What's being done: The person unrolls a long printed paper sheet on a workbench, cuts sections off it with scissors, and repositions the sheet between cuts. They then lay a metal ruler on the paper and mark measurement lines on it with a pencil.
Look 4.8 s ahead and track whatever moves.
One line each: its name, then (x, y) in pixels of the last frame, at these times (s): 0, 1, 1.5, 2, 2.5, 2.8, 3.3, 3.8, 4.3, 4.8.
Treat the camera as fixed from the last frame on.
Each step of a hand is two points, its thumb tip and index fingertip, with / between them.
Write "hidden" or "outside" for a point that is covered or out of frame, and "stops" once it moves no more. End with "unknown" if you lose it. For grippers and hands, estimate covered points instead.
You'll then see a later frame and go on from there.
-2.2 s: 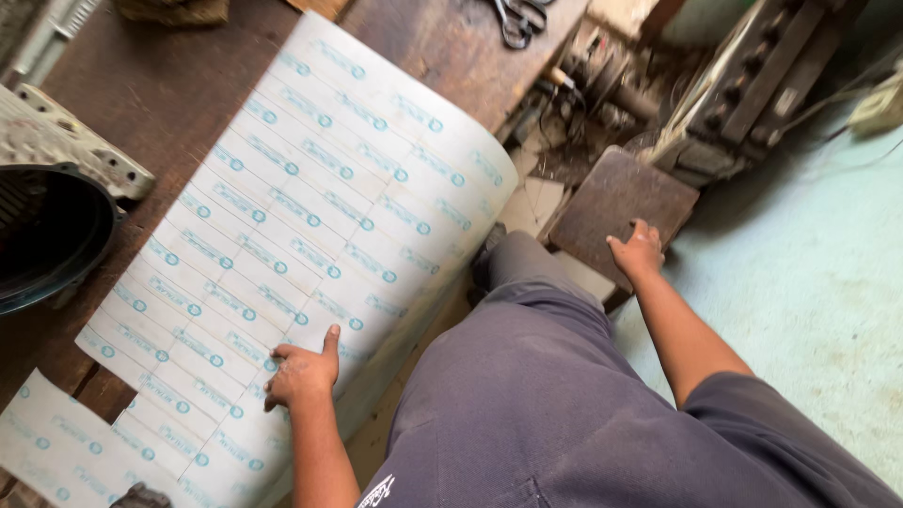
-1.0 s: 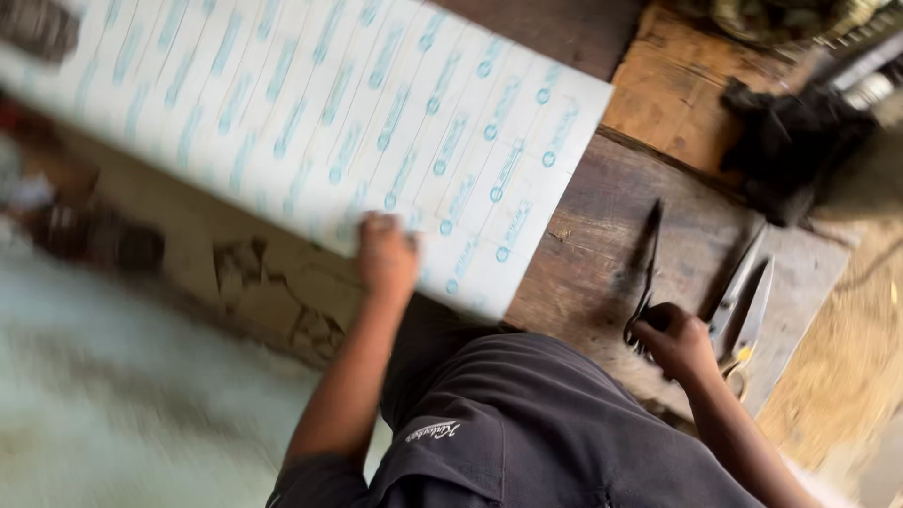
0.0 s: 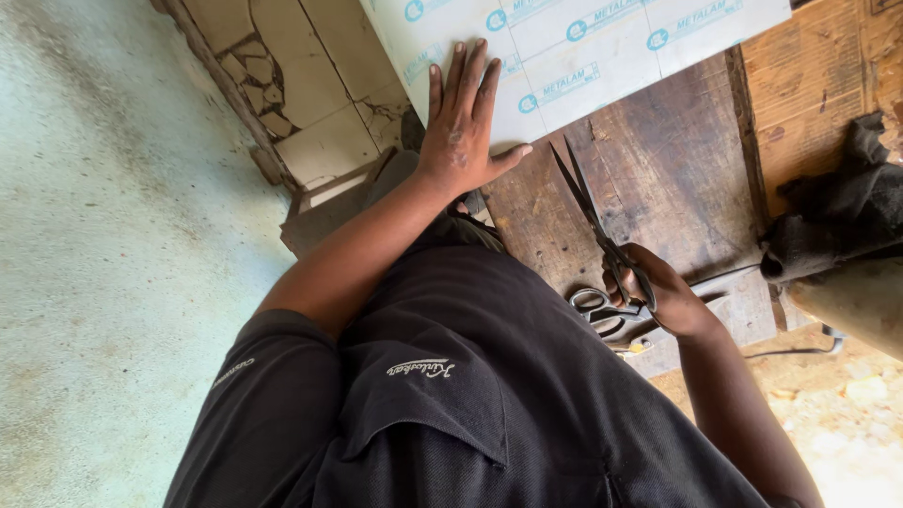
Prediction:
black-handled scissors: (604, 237) (594, 190) (583, 187) (582, 185) (582, 185) (582, 186) (584, 186) (581, 184) (571, 151) (570, 146)
white paper sheet with blue print: (564, 56) (576, 75) (573, 79) (573, 75) (575, 74) (574, 73) (574, 77) (572, 75) (566, 63) (562, 58)
right hand: (622, 272)/(604, 270) (599, 225)/(594, 221) (589, 221)/(582, 217) (587, 219)/(583, 216) (586, 218)/(583, 214) (586, 225)/(584, 217) (588, 229)/(587, 220) (586, 235)/(590, 225) (571, 190)/(575, 188) (568, 189)/(576, 185)

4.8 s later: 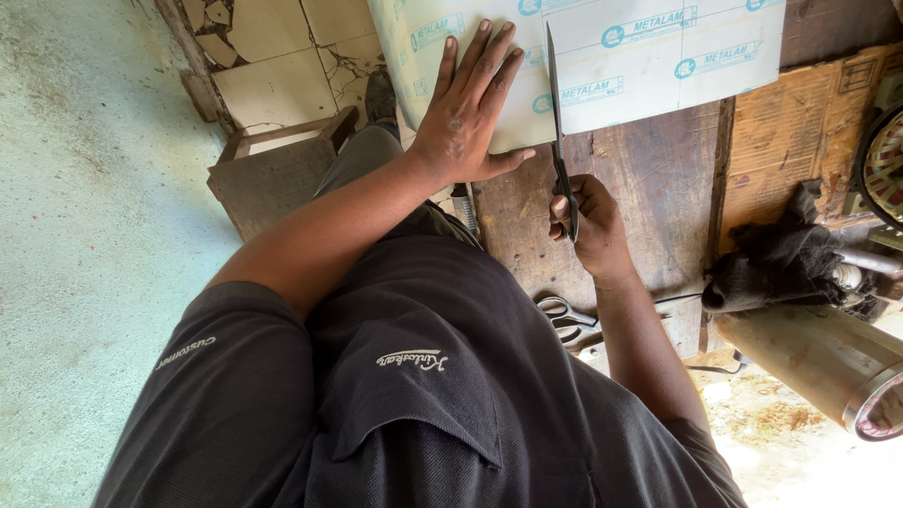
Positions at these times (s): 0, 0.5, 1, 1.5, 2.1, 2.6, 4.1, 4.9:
black-handled scissors: (559, 152) (559, 153) (555, 107) (558, 104) (558, 106) (555, 58) (549, 9) (550, 2)
white paper sheet with blue print: (576, 63) (573, 62) (573, 45) (569, 41) (570, 35) (571, 6) outside outside
right hand: (555, 197)/(557, 193) (552, 203)/(558, 197) (555, 151)/(554, 153) (558, 148)/(557, 151) (548, 158)/(554, 157) (553, 97)/(552, 107) (547, 49)/(545, 65) (547, 42)/(549, 57)

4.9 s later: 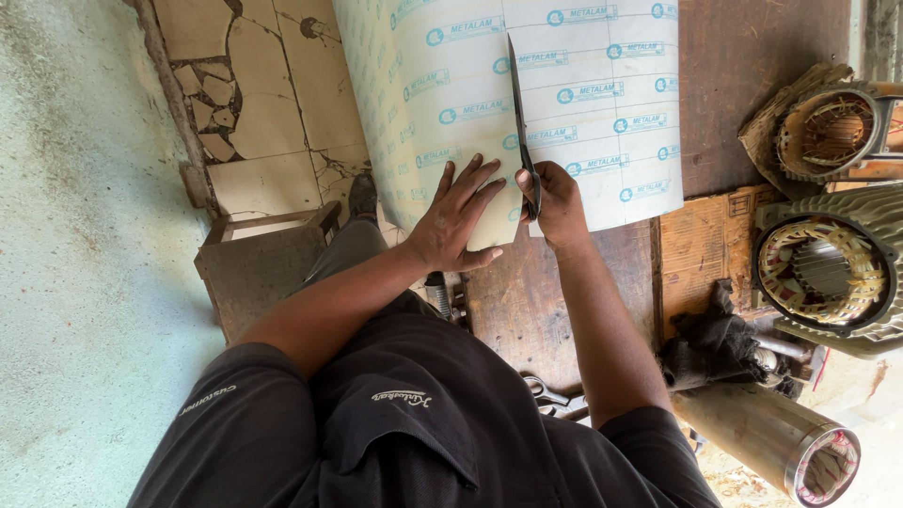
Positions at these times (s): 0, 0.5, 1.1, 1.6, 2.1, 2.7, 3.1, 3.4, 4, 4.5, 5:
black-handled scissors: (522, 141) (521, 131) (515, 97) (521, 109) (518, 112) (513, 92) (514, 71) (514, 73) (511, 74) (509, 35) (511, 41)
white paper sheet with blue print: (529, 104) (528, 100) (501, 51) (504, 77) (504, 80) (501, 67) (498, 60) (497, 64) (497, 61) (490, 45) (492, 48)
left hand: (502, 246)/(500, 182) (501, 249)/(498, 180) (473, 97)/(459, 32) (474, 59)/outside (471, 59)/outside (471, 59)/outside (472, 63)/outside stops
right hand: (521, 168)/(521, 178) (520, 161)/(520, 168) (516, 128)/(512, 146) (520, 142)/(519, 156) (514, 147)/(516, 156) (512, 128)/(510, 137) (513, 102)/(510, 120) (510, 106)/(511, 120) (505, 110)/(508, 119) (508, 64)/(505, 88) (506, 72)/(509, 90)

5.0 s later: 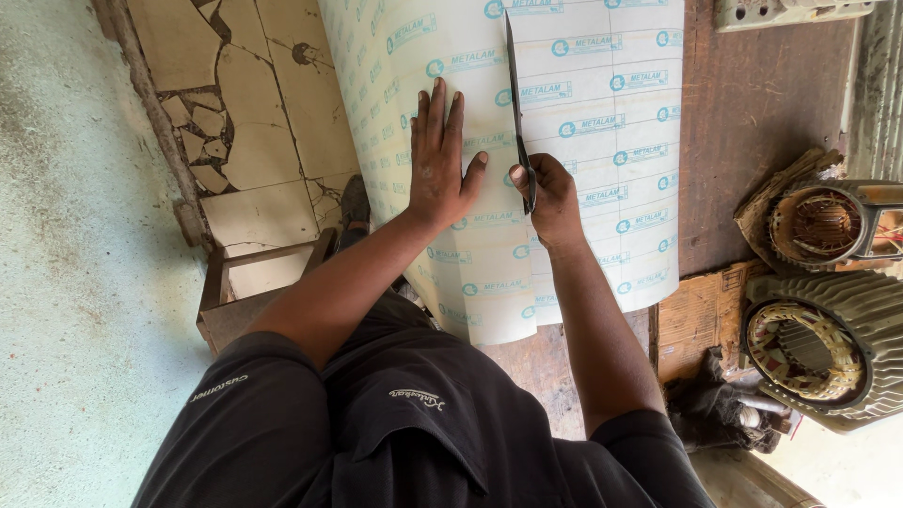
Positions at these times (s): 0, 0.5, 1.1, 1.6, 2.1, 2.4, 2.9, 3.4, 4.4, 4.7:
black-handled scissors: (519, 130) (520, 131) (519, 132) (519, 129) (515, 88) (514, 89) (512, 92) (512, 88) (510, 59) (510, 61)
right hand: (515, 166)/(515, 171) (517, 165)/(519, 173) (515, 166)/(516, 171) (513, 165)/(515, 171) (514, 118)/(512, 134) (515, 118)/(512, 135) (508, 126)/(508, 135) (507, 123)/(509, 131) (504, 76)/(501, 98) (500, 82)/(502, 95)

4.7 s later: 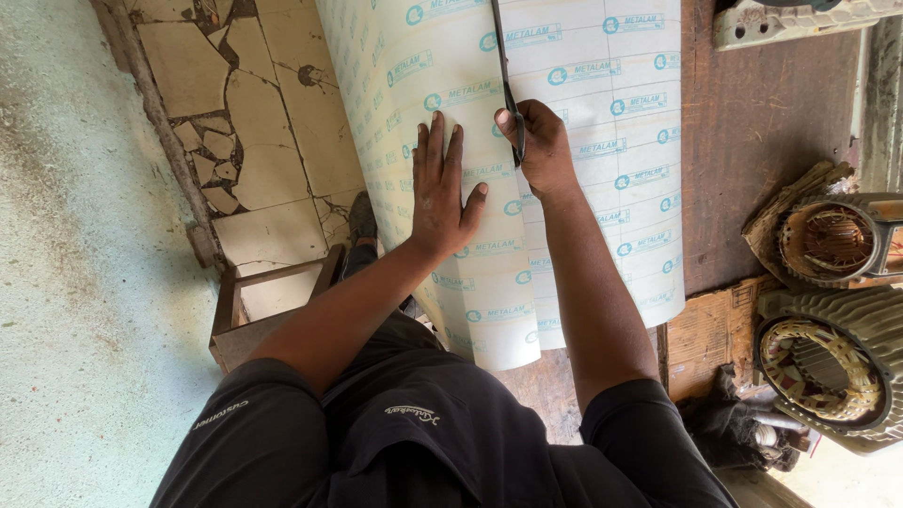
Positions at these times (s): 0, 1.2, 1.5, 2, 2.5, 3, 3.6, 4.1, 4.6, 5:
black-handled scissors: (508, 87) (500, 45) (501, 47) (499, 45) (498, 37) outside outside (497, 0) outside outside
white paper sheet with blue print: (500, 160) (500, 152) (500, 153) (499, 151) (496, 133) (489, 85) (485, 70) (487, 74) (488, 70) (488, 67)
right hand: (498, 109)/(502, 119) (494, 55)/(493, 83) (493, 59)/(495, 82) (489, 65)/(493, 80) (492, 66)/(494, 80) (492, 13)/(484, 45) (494, 23)/(494, 55) (490, 39)/(495, 58) (486, 16)/(490, 41) outside/(492, 2)

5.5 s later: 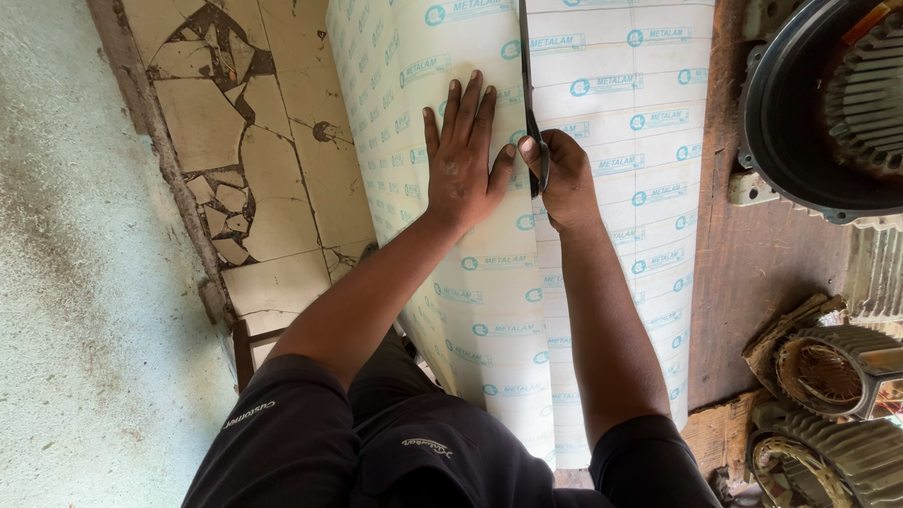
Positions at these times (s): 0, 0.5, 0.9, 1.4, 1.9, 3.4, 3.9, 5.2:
black-handled scissors: (531, 107) (529, 108) (529, 79) (525, 79) (525, 78) (520, 47) (520, 46) (579, 391)
left hand: (507, 150)/(486, 93) (510, 148)/(486, 91) (510, 149)/(487, 90) (506, 150)/(484, 92) (507, 148)/(485, 92) (506, 150)/(485, 96) (506, 150)/(484, 97) (515, 274)/(515, 224)
right hand: (525, 135)/(522, 149) (520, 141)/(524, 151) (529, 101)/(525, 123) (521, 103)/(519, 120) (516, 100)/(518, 117) (508, 64)/(511, 86) (507, 65)/(511, 85) (559, 419)/(558, 413)

